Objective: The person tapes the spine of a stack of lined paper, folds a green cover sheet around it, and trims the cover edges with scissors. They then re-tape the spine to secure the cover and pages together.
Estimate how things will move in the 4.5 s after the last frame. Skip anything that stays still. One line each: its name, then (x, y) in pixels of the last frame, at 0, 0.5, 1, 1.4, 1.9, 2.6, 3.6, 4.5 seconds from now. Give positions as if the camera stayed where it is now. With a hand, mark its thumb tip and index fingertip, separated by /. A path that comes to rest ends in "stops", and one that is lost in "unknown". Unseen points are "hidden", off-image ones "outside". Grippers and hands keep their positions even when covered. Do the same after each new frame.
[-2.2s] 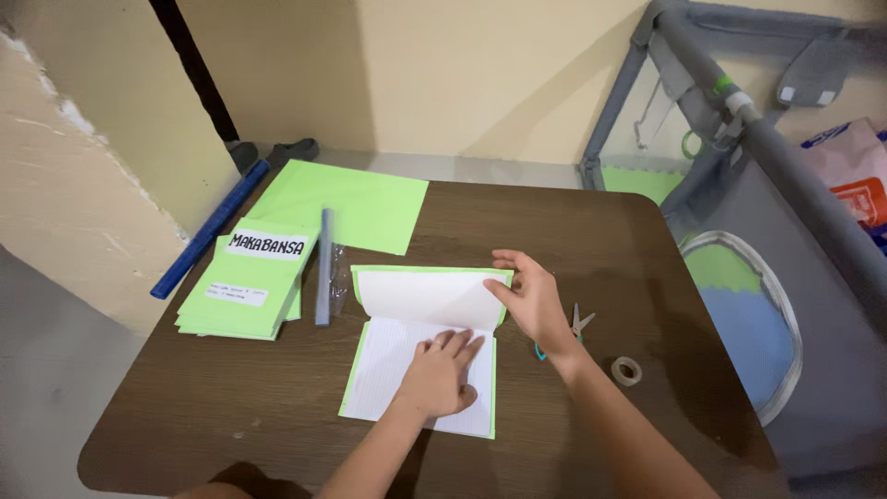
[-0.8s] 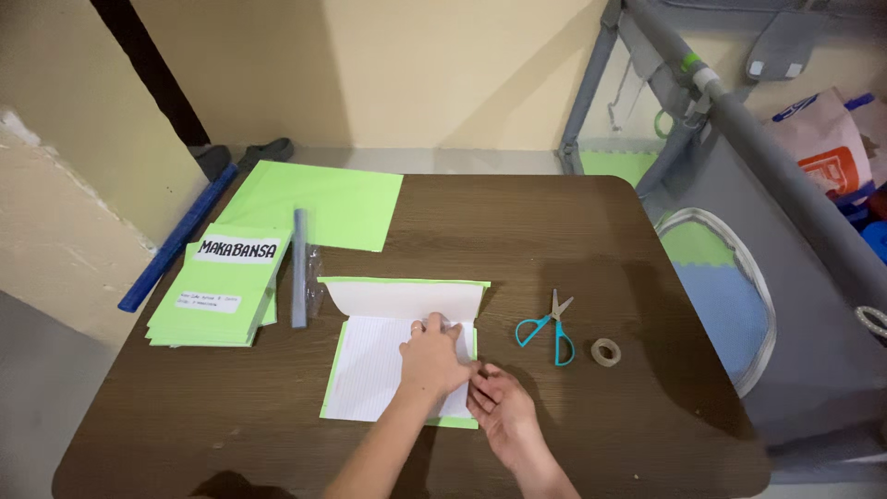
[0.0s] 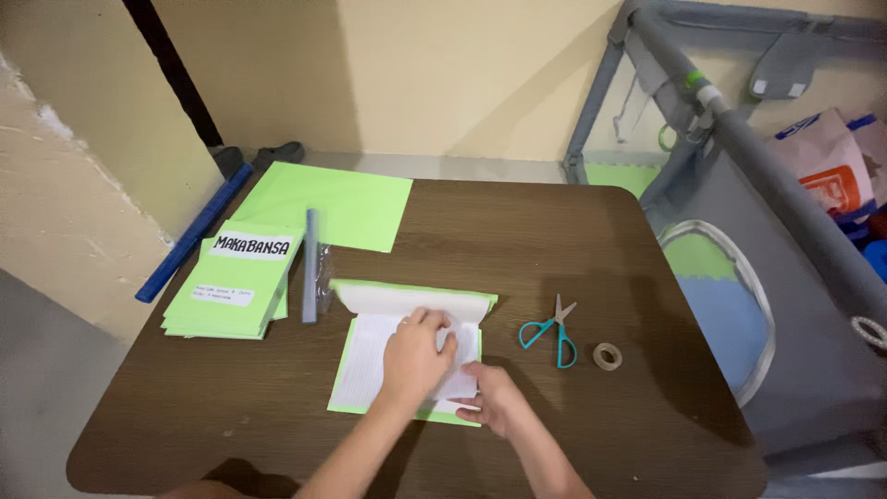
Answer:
left hand: (455, 340)/(445, 333) (460, 438)/(464, 421) (448, 416)/(460, 374) (442, 421)/(467, 347) (448, 417)/(464, 330) (451, 415)/(462, 338) (448, 419)/(463, 349) (449, 416)/(477, 348)
right hand: (465, 367)/(456, 373) (470, 362)/(454, 374) (467, 336)/(462, 343) (474, 305)/(465, 327) (490, 286)/(472, 321) (466, 321)/(465, 308) (486, 376)/(479, 364) (473, 426)/(476, 394)

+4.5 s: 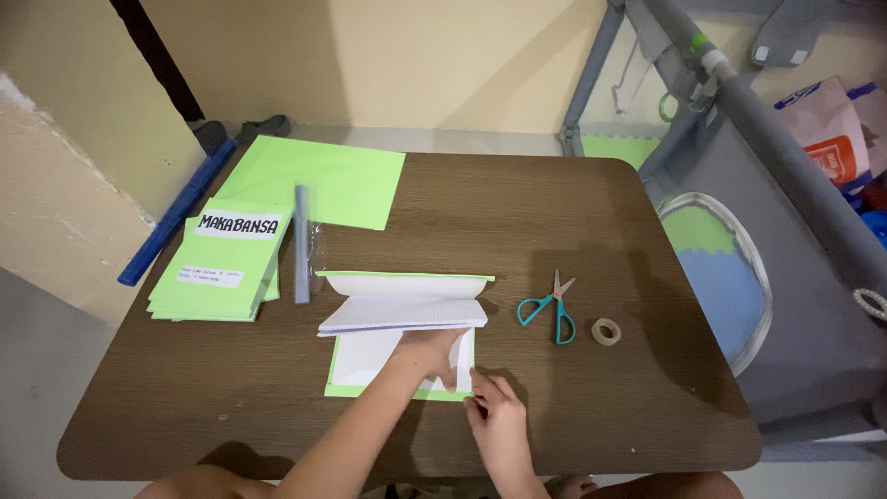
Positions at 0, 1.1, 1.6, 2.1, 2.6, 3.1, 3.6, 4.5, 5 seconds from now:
left hand: (444, 394)/(471, 325) (472, 380)/(462, 351) (467, 389)/(465, 337) (467, 397)/(471, 338) (466, 395)/(466, 334) (465, 396)/(465, 326) (466, 394)/(462, 326) (471, 391)/(474, 323) (468, 395)/(470, 334)
right hand: (468, 403)/(471, 372) (471, 442)/(457, 402) (468, 364)/(499, 311) (463, 280)/(466, 279) (459, 279)/(460, 278) (470, 325)/(468, 294) (487, 357)/(482, 336) (486, 322)/(480, 311) (483, 365)/(478, 342)

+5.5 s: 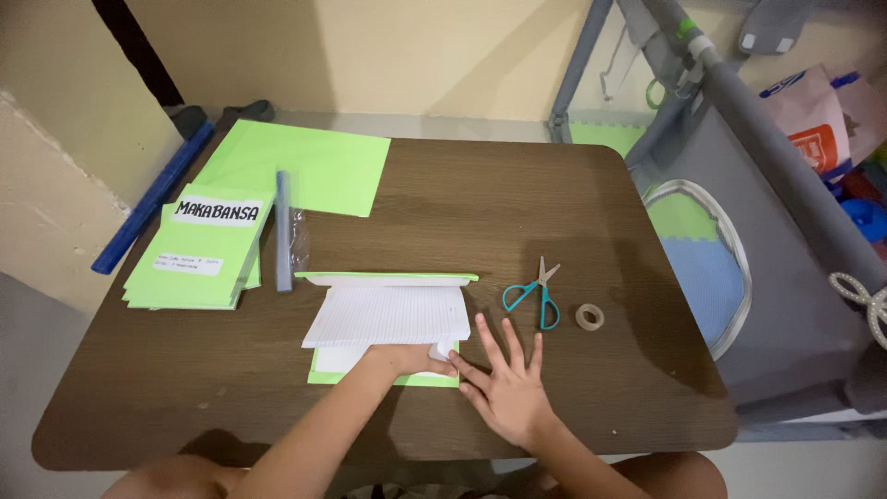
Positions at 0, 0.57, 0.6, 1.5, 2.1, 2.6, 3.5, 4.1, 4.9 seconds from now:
green-covered lined notebook: (387, 327) (384, 329) (383, 330) (384, 326) (381, 339) (384, 342) (393, 329) (398, 313) (382, 323)
roll of clear tape: (589, 316) (589, 316) (589, 316) (589, 316) (589, 316) (589, 316) (589, 316) (590, 314) (495, 315)
left hand: (453, 380)/(450, 317) (454, 367)/(449, 316) (453, 368)/(448, 317) (452, 369)/(455, 326) (460, 382)/(468, 380) (436, 346)/(427, 307) (411, 389)/(405, 316) (415, 348)/(407, 303) (488, 358)/(488, 285)
right hand: (461, 386)/(449, 354) (459, 413)/(444, 384) (461, 410)/(446, 383) (465, 405)/(459, 388) (470, 402)/(463, 385) (480, 372)/(472, 356) (406, 317)/(430, 279) (572, 315)/(621, 291) (496, 333)/(498, 296)

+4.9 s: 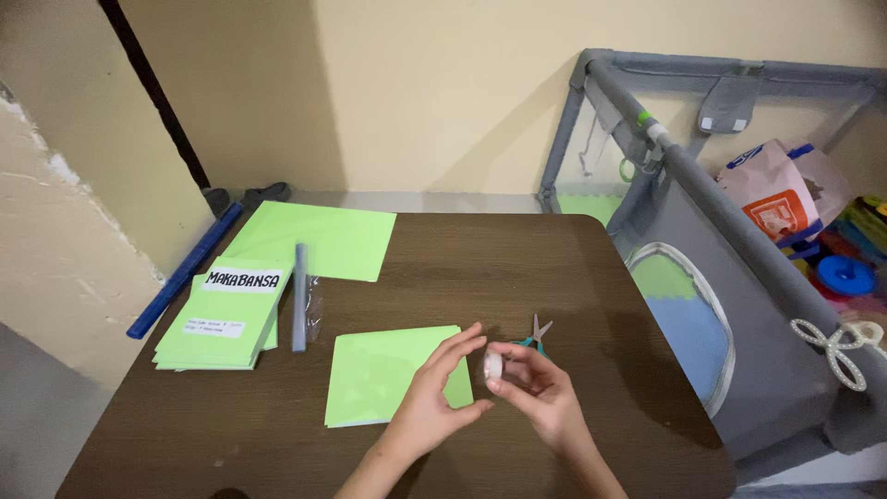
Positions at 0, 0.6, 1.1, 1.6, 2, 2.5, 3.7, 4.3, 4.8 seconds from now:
roll of clear tape: (493, 366) (476, 408) (469, 383) (468, 400) (466, 409) (451, 415) (420, 406) (421, 410) (416, 413)
teal-handled scissors: (535, 340) (535, 340) (535, 340) (535, 340) (531, 345) (528, 349) (495, 387) (482, 382) (524, 357)
left hand: (488, 406)/(485, 337) (486, 386)/(485, 406) (483, 382)/(478, 368) (479, 378)/(472, 383) (482, 393)/(482, 373) (471, 403)/(475, 352) (431, 382)/(446, 346) (432, 387)/(449, 352) (424, 383)/(425, 313)
right hand: (495, 384)/(495, 349) (491, 356)/(490, 353) (482, 339)/(484, 336) (473, 335)/(476, 330) (471, 334)/(471, 330) (519, 335)/(538, 354) (509, 401)/(520, 410) (493, 395)/(514, 403) (532, 378)/(551, 385)

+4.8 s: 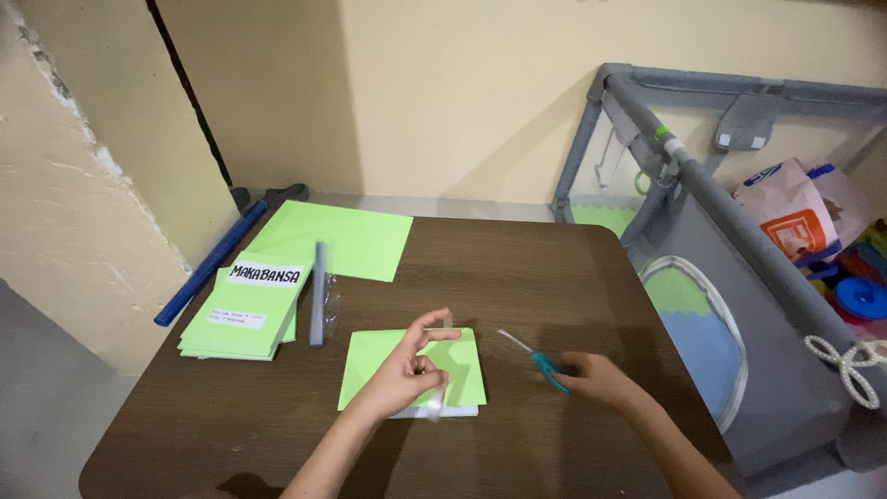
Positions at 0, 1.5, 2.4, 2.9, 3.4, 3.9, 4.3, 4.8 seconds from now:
teal-handled scissors: (538, 359) (566, 351) stops
left hand: (442, 378)/(445, 311) (418, 386)/(417, 344) (427, 405)/(417, 374) (445, 440)/(454, 427) (458, 448)/(454, 435) (471, 426)/(468, 419) (473, 406)/(468, 396) (465, 417)/(465, 353)
right hand: (545, 380)/(563, 388) (458, 377)/(472, 304) (462, 411)/(425, 334) (459, 397)/(429, 327) (459, 396)/(426, 334) (461, 355)/(440, 304) (458, 331)/(446, 266) (459, 323)/(452, 257)

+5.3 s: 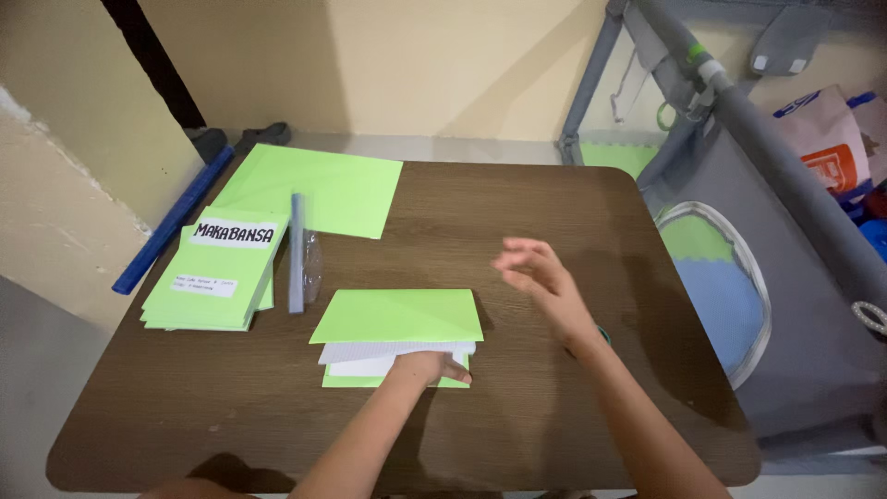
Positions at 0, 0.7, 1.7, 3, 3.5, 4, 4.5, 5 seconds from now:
left hand: (482, 368)/(463, 338) (463, 392)/(462, 320) (463, 392)/(461, 336) (463, 390)/(462, 352) (464, 388)/(457, 343) (463, 391)/(457, 346) (464, 391)/(458, 334) (457, 394)/(448, 358)
right hand: (504, 281)/(499, 270) (486, 307)/(481, 329) (471, 342)/(464, 326) (462, 358)/(454, 332) (460, 362)/(456, 321) (459, 364)/(467, 303) (466, 336)/(481, 271) (475, 337)/(475, 275)

